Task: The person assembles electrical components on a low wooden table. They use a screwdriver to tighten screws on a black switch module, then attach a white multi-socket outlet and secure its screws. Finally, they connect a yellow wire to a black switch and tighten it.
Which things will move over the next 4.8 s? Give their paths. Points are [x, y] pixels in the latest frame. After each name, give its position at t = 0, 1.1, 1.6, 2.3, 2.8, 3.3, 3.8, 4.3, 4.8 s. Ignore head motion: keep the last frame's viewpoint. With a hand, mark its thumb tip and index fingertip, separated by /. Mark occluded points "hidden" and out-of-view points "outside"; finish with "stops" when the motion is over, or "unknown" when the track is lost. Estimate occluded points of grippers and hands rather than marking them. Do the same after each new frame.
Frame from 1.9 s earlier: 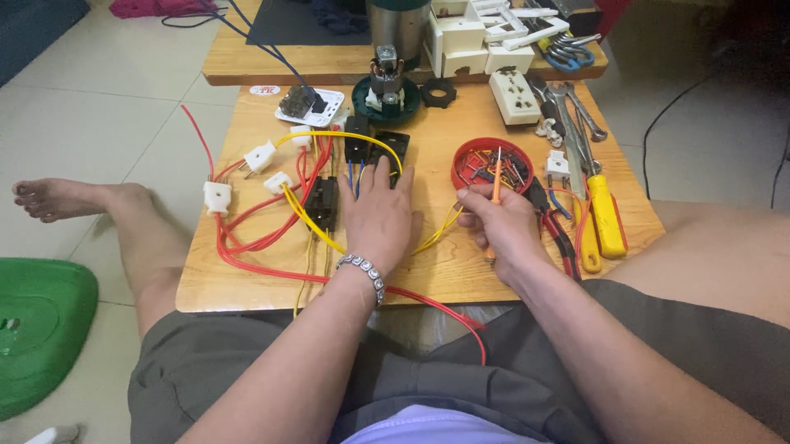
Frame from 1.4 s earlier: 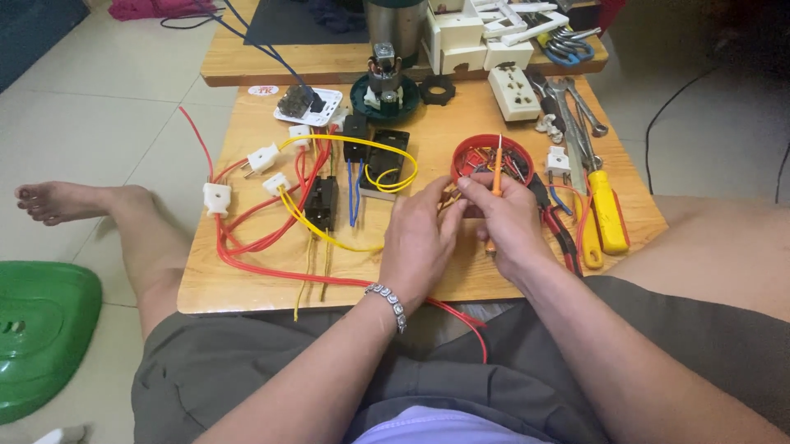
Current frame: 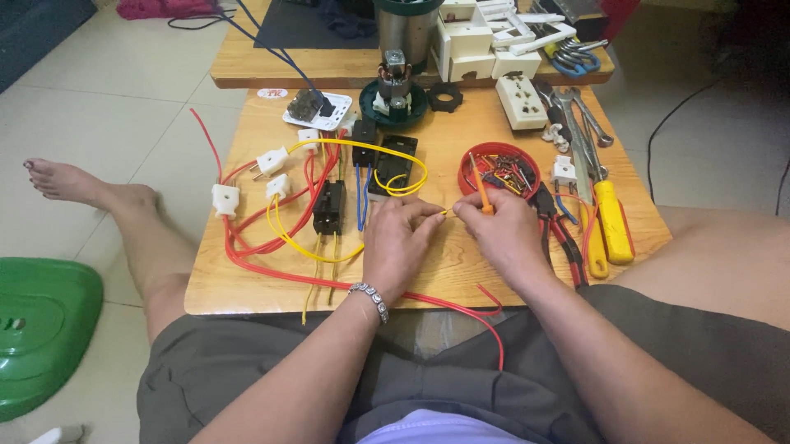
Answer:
small orange screwdriver: [485, 201] [481, 203] [501, 197] [487, 205] [491, 197] [555, 142] [537, 104] [510, 125] [524, 127]
white multi-socket outlet cover: [521, 102] [521, 102] [521, 102] [521, 102] [521, 102] [521, 102] [508, 80] [471, 112] [430, 180]
left hand: [440, 218]/[443, 214] [436, 211]/[438, 211] [434, 208]/[439, 210] [433, 207]/[438, 211] [434, 209]/[438, 208] [444, 214]/[443, 211] [442, 194]/[441, 195] [437, 186]/[433, 182] [436, 186]/[433, 182]
right hand: [459, 213]/[460, 209] [454, 213]/[450, 192] [475, 199]/[471, 194] [465, 218]/[471, 230] [474, 201]/[477, 229] [516, 149]/[545, 143] [494, 111]/[542, 97] [465, 143]/[499, 137] [501, 126]/[509, 120]

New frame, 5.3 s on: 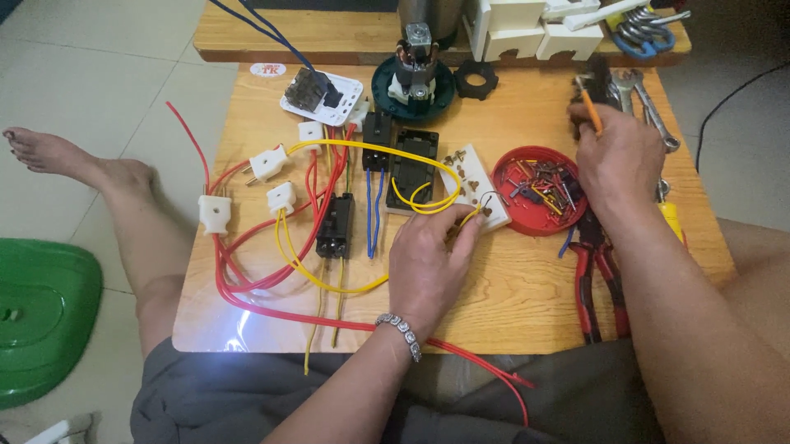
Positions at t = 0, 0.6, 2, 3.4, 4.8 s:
small orange screwdriver: [596, 123] [570, 253] [540, 237] [533, 245] [535, 282]
yellow wire with white plug: [349, 290] [341, 310] [335, 334] [336, 331] [347, 337]
black socket base module: [594, 96] [495, 216] [494, 210] [488, 214] [501, 215]
left hand: [477, 223]/[470, 217] [460, 242]/[453, 232] [457, 256]/[455, 240] [446, 250]/[451, 238] [489, 254]/[488, 232]
right hand: [591, 125]/[578, 109] [522, 243]/[550, 222] [487, 254]/[508, 228] [478, 254]/[491, 236] [549, 220]/[501, 233]

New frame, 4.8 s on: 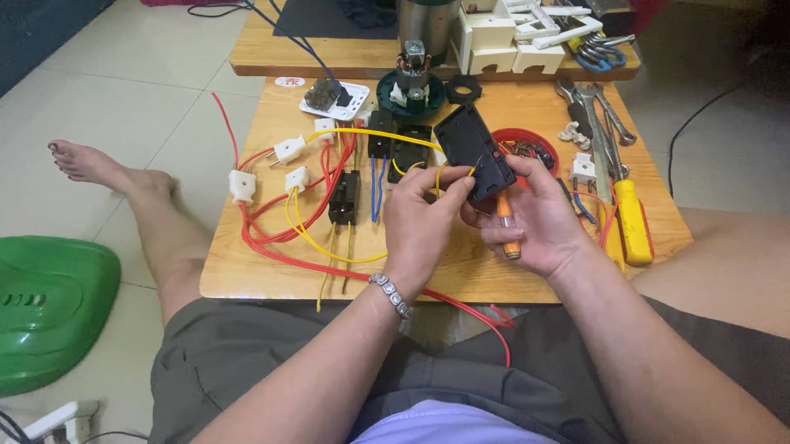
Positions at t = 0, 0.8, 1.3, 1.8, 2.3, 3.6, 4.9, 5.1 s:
small orange screwdriver: [505, 210] [503, 201] [509, 181] [506, 184] [505, 184] [510, 178] [515, 215] [512, 216]
black socket base module: [474, 152] [467, 149] [459, 162] [456, 163] [456, 172] [454, 174] [467, 187] [464, 190]
left hand: [466, 186]/[464, 170] [464, 185]/[464, 171] [449, 202]/[453, 188] [467, 187]/[450, 177] [458, 195]/[448, 189] [446, 193]/[442, 183] [460, 191]/[453, 187] [455, 189]/[454, 182]
right hand: [513, 155]/[475, 171] [486, 170]/[472, 177] [459, 204]/[484, 168] [452, 212]/[481, 169] [472, 200]/[481, 193] [511, 199]/[510, 170] [529, 216]/[517, 229] [527, 209]/[537, 245]

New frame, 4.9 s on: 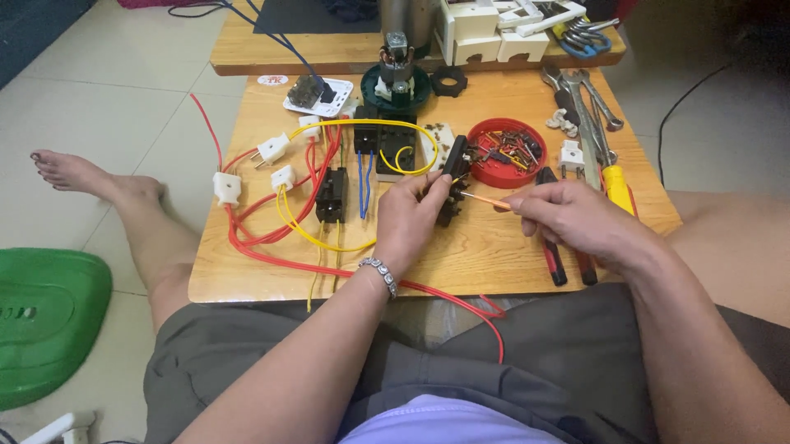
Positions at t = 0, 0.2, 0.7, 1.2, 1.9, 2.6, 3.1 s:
right hand: [516, 205]/[505, 219] [513, 198]/[525, 234] [512, 213]/[502, 207] [516, 228]/[505, 205] [508, 226]/[501, 216] [513, 220]/[498, 212] [506, 217]/[517, 196]

